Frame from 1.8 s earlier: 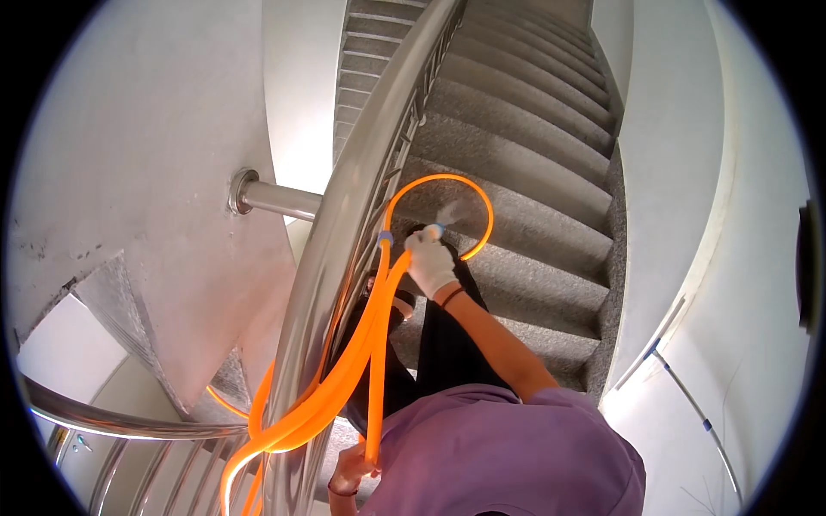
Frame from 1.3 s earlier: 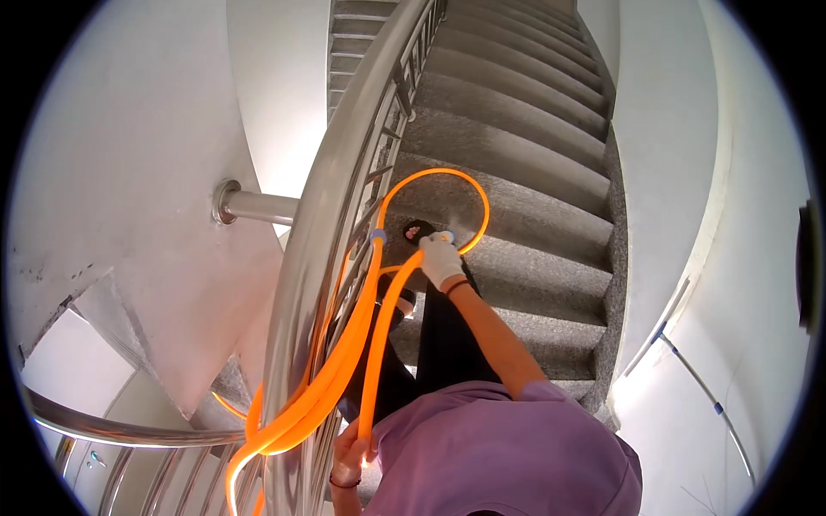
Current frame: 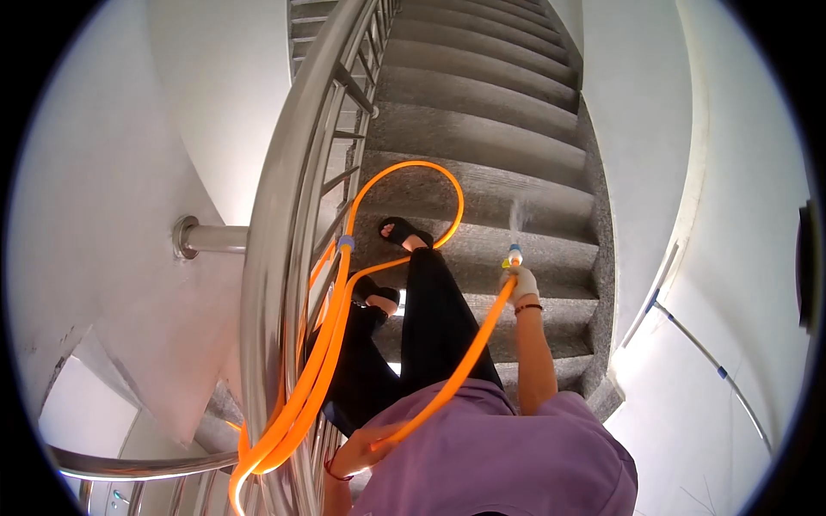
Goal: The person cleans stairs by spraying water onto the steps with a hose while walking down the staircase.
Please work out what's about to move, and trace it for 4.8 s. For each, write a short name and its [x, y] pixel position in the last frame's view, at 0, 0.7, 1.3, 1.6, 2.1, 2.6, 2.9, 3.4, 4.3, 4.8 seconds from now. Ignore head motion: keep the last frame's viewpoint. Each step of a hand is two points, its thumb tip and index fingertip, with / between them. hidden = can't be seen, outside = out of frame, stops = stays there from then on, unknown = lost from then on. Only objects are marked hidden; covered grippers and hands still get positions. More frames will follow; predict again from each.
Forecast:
orange hose with blue spray nozzle: [466, 366] [386, 333] [380, 359] [409, 345] [455, 349] [457, 344] [466, 350] [457, 357] [498, 345] [577, 324]
left hand: [398, 443]/[405, 421] [334, 428]/[341, 412] [318, 458]/[321, 422] [338, 449]/[345, 419] [394, 445]/[390, 410] [385, 452]/[384, 414] [394, 446]/[391, 412] [388, 458]/[386, 423] [427, 454]/[411, 409] [588, 424]/[575, 387]
right hand: [515, 263]/[513, 268] [486, 254]/[485, 257] [480, 269]/[479, 273] [507, 273]/[503, 274] [550, 286]/[548, 286] [551, 279]/[548, 282] [556, 297]/[553, 297] [549, 300]/[546, 304] [574, 292]/[568, 295] [598, 272]/[595, 271]

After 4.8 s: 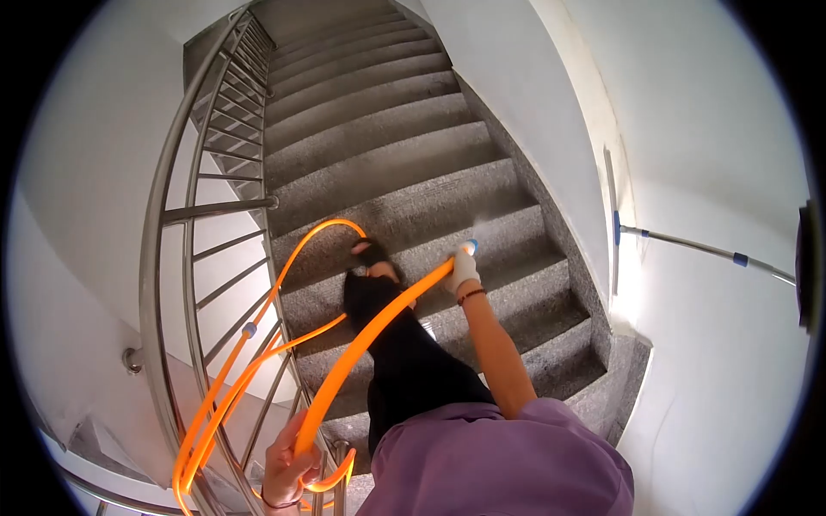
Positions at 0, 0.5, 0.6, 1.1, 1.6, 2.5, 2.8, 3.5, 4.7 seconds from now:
orange hose with blue spray nozzle: [364, 338] [460, 285] [472, 274] [468, 277] [397, 323] [210, 327] [229, 278] [255, 247] [222, 240]
left hand: [309, 456]/[300, 413] [456, 368]/[438, 323] [475, 355]/[450, 312] [470, 371]/[440, 327] [354, 446]/[335, 399] [214, 407]/[210, 399] [208, 326]/[202, 322] [219, 301]/[210, 282] [198, 289]/[189, 271]
right hand: [452, 252]/[450, 252] [512, 227]/[510, 230] [516, 221]/[514, 224] [503, 223]/[503, 227] [447, 221]/[449, 224] [229, 261]/[230, 263] [260, 214]/[260, 215] [304, 174]/[304, 176] [294, 188]/[291, 191]

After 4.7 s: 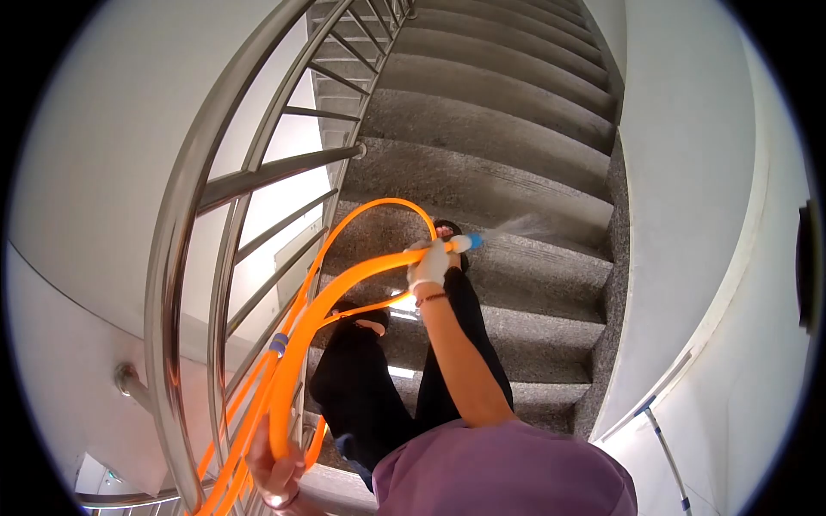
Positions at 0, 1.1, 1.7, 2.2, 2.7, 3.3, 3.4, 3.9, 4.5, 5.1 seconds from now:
orange hose with blue spray nozzle: [310, 319] [286, 342] [326, 344] [385, 326] [358, 337] [487, 344] [495, 347] [507, 344] [520, 351] [512, 350]
left hand: [288, 461]/[264, 417] [282, 513]/[250, 484] [289, 497]/[268, 470] [323, 475]/[311, 440] [293, 508]/[276, 466] [422, 471]/[432, 429] [431, 471]/[442, 430] [437, 471]/[448, 430] [451, 464]/[467, 425] [421, 475]/[433, 440]
right hand: [434, 239]/[427, 240] [361, 234]/[358, 240] [406, 238]/[403, 243] [480, 221]/[477, 225] [451, 251]/[448, 255] [552, 272]/[547, 276] [555, 273]/[552, 277] [571, 255]/[568, 258] [576, 278]/[573, 281] [573, 269]/[569, 272]

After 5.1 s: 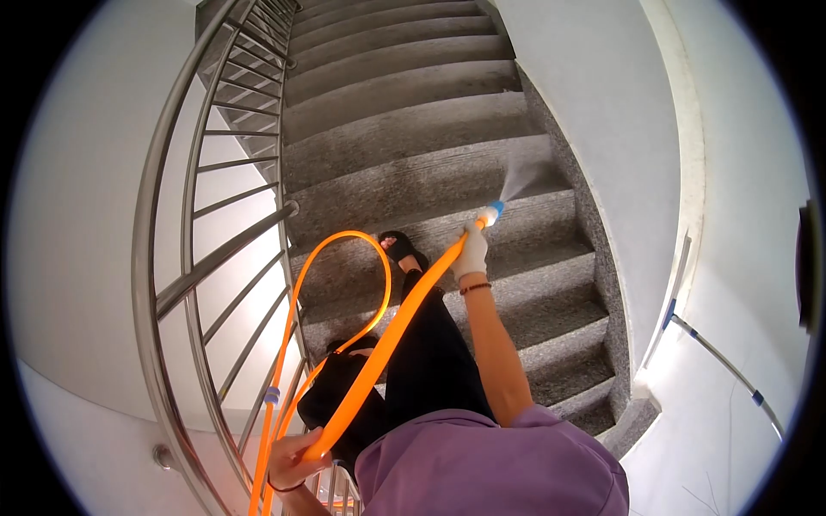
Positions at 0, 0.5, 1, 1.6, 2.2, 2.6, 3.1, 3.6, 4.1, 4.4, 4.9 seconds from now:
orange hose with blue spray nozzle: [394, 334] [383, 352] [407, 334] [415, 323] [359, 355] [405, 340] [369, 358] [400, 357] [423, 354] [427, 351] [434, 366]
left hand: [324, 464]/[317, 431] [299, 473]/[294, 448] [335, 449]/[332, 411] [348, 452]/[344, 413] [287, 479]/[284, 456] [319, 462]/[317, 433] [293, 480]/[288, 457] [304, 472]/[302, 449] [328, 470]/[326, 443] [332, 470]/[330, 445] [338, 473]/[338, 444]
right hand: [467, 223]/[465, 228] [452, 244]/[450, 251] [486, 231]/[484, 235] [488, 200]/[488, 203] [433, 249]/[433, 255] [478, 230]/[475, 235] [444, 246]/[441, 253] [472, 250]/[471, 256] [496, 241]/[494, 247] [498, 239]/[497, 246] [512, 248]/[510, 252]

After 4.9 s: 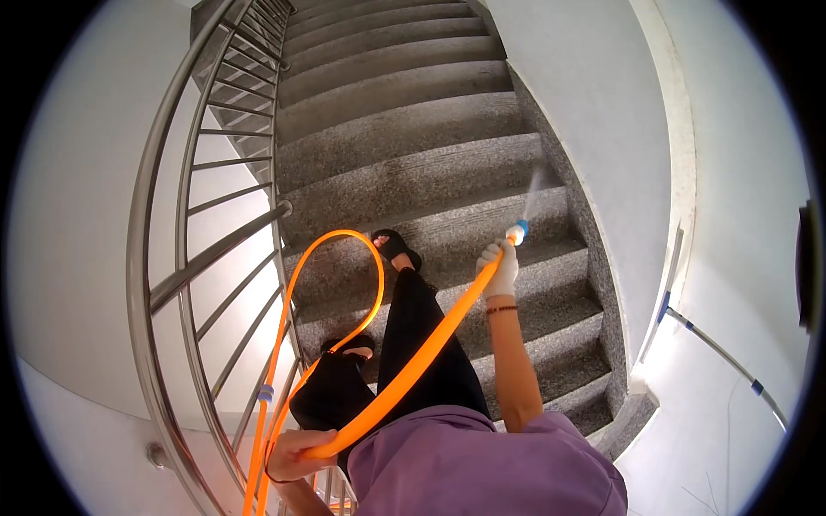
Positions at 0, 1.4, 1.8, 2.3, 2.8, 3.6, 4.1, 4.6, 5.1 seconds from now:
orange hose with blue spray nozzle: [426, 355] [279, 463] [192, 453] [171, 407] [150, 358] [195, 407] [356, 410] [435, 271] [433, 171]
left hand: [331, 464]/[331, 434] outside outside [194, 492]/[185, 478] [176, 452]/[168, 440] outside [348, 513]/[334, 491] [383, 426]/[358, 399] [410, 372]/[382, 341]
right hand: [502, 239]/[501, 244] [290, 280]/[293, 289] [211, 259]/[209, 272] [147, 273]/[148, 276] [131, 223]/[133, 219] [141, 320]/[142, 318] [239, 287]/[246, 284] [340, 178]/[348, 172] [323, 32]/[328, 33]

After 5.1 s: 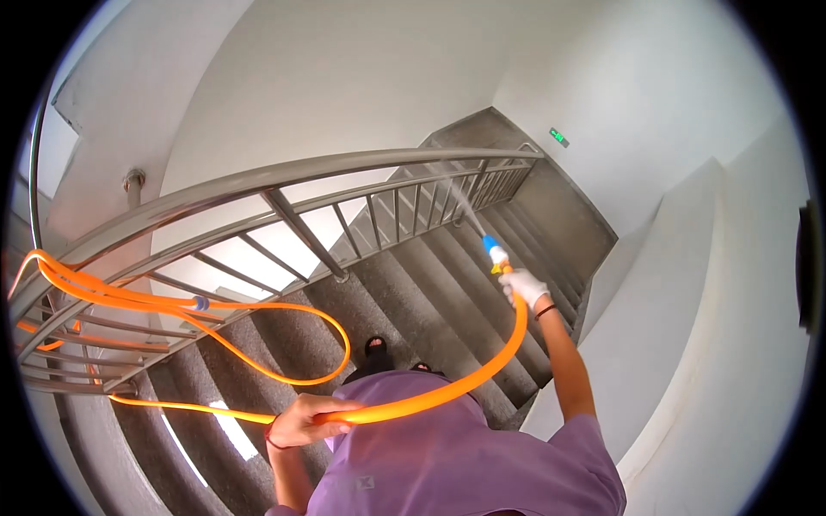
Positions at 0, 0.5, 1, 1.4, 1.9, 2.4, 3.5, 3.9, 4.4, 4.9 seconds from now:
orange hose with blue spray nozzle: [452, 391] [487, 347] [475, 326] [472, 316] [470, 312] [444, 331] [475, 328] [466, 331] [442, 337] [458, 337]
left hand: [348, 429]/[357, 406] [385, 406]/[394, 379] [357, 389]/[369, 365] [347, 372]/[361, 350] [338, 365]/[354, 341] [312, 384]/[327, 363] [366, 384]/[378, 361] [357, 387]/[368, 365] [331, 396]/[340, 373] unknown
right hand: [503, 281]/[503, 283] [559, 244]/[559, 235] [562, 218]/[563, 212] [570, 210]/[571, 208] [573, 205]/[574, 203] [525, 207]/[529, 199] [569, 234]/[569, 230] [557, 235]/[558, 229] [523, 236]/[522, 227] [535, 239]/[535, 231]

